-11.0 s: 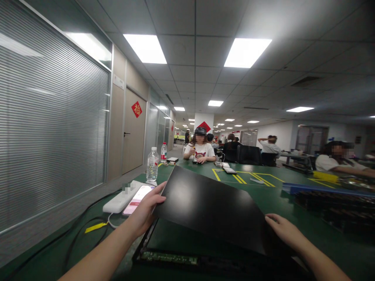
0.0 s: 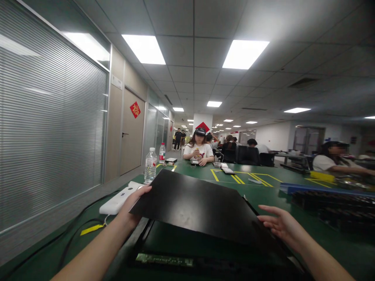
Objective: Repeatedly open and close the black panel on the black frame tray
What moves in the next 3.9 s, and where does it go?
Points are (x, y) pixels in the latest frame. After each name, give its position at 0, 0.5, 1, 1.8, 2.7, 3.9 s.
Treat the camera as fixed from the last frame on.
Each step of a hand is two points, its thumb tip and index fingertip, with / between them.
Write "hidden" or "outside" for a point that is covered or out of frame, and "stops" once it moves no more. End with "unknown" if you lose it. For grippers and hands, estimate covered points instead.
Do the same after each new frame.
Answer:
flat black panel: (198, 204) (202, 207) (203, 208) (205, 210) (207, 213) (208, 216)
left hand: (153, 189)/(157, 185) (156, 190)/(158, 185) (161, 193)/(162, 187) (163, 194)/(164, 190) (164, 198)/(166, 194) (167, 205)/(169, 199)
right hand: (264, 209)/(260, 206) (266, 210)/(263, 211) (267, 212)/(265, 214) (268, 213)/(266, 216) (267, 216)/(266, 222) (267, 218)/(265, 223)

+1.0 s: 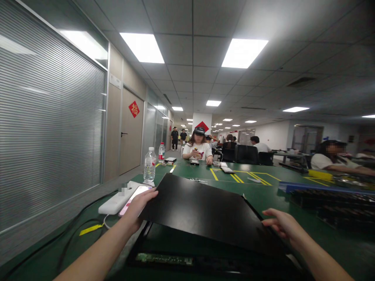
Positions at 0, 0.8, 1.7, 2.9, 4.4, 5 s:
flat black panel: (202, 207) (204, 209) (206, 212) (207, 215) (206, 215) (206, 219)
left hand: (160, 193)/(160, 187) (161, 194)/(162, 190) (163, 197)/(165, 193) (166, 204)/(168, 199) (165, 201)/(166, 196) (162, 213)/(167, 208)
right hand: (266, 210)/(263, 212) (266, 211)/(265, 214) (265, 214)/(264, 220) stops

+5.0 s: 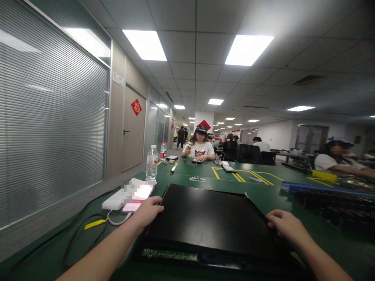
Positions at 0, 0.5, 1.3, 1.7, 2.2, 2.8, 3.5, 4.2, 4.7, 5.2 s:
flat black panel: (209, 217) (209, 220) (209, 220) (209, 220) (209, 220) (209, 220) (213, 217) (214, 212) stops
black frame tray with circuit strip: (209, 226) (209, 226) (209, 226) (209, 226) (209, 226) (209, 226) (213, 222) (214, 217) (214, 217) (214, 221)
left hand: (165, 210)/(170, 205) (163, 214)/(166, 213) (162, 214)/(167, 213) (162, 215)/(167, 213) (164, 216)/(167, 206) (158, 216)/(166, 207) (161, 213)/(170, 200) (163, 204)/(165, 194) (168, 201)/(164, 193) (168, 208)/(171, 199)
right hand: (268, 216)/(267, 220) (268, 215)/(267, 219) (268, 215)/(267, 219) (269, 215)/(267, 219) (268, 216)/(267, 220) (272, 216)/(270, 218) (277, 224)/(273, 220) stops

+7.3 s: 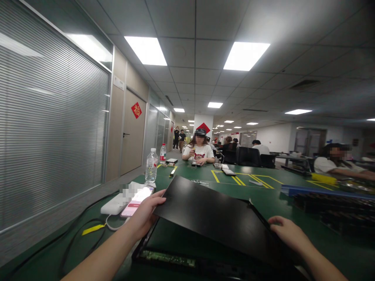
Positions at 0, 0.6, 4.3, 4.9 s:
left hand: (167, 200)/(172, 189) (167, 199)/(171, 183) (173, 230)/(175, 214) (174, 234)/(174, 217)
right hand: (274, 227)/(269, 224) (270, 217)/(269, 225) unknown

